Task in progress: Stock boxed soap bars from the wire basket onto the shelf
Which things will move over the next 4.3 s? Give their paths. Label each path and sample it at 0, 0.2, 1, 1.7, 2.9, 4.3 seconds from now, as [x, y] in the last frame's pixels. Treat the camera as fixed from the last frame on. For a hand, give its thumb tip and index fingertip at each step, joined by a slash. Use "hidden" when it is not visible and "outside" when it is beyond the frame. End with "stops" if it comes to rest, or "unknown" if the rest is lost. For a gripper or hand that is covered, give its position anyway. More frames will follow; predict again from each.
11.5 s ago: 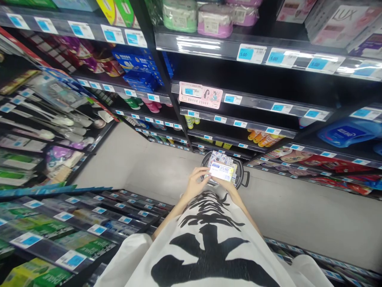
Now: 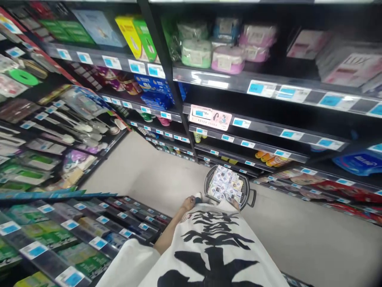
white and green soap box: hidden hidden [216, 190] [215, 190] [228, 192] [217, 204]
left hand: [199, 199]/[197, 201] [211, 189]/[210, 184] [208, 196]/[207, 179] [213, 201]/[205, 182] [221, 203]/[230, 202] [217, 207]/[218, 192]

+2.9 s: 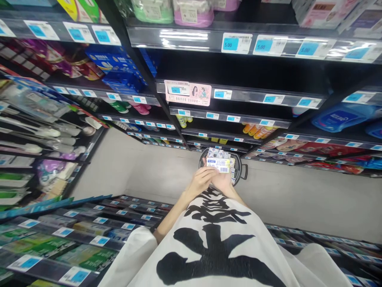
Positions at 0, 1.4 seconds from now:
white and green soap box: [218, 165] [209, 178]
left hand: [213, 176]/[221, 173] [210, 181]/[209, 166]
right hand: [221, 161]/[214, 155] [212, 166]/[210, 163]

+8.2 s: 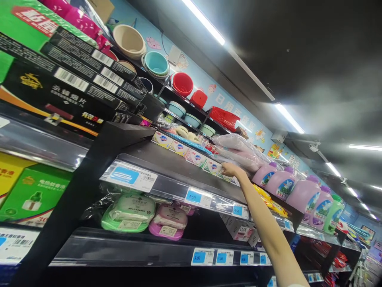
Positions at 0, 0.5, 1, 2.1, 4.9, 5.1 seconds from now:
right hand: [223, 174]/[221, 171] [225, 160]/[223, 153] outside unknown

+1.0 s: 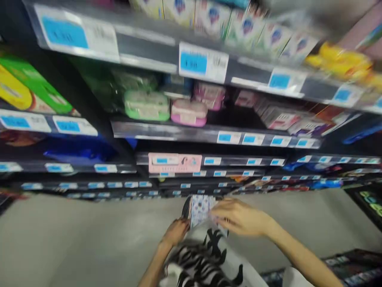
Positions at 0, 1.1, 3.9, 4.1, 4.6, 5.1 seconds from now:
white and blue soap box: hidden hidden [207, 242] [205, 250] [202, 254] [203, 250]
left hand: [186, 232]/[191, 230] [175, 282]/[179, 272] [200, 244]/[198, 229] [195, 247]/[195, 234] [189, 253]/[190, 240] [203, 258]/[193, 234]
right hand: [221, 217]/[209, 215] [222, 247]/[222, 245] [217, 237]/[212, 237] [218, 248]/[215, 245] [213, 252]/[212, 249] [206, 263]/[209, 250]

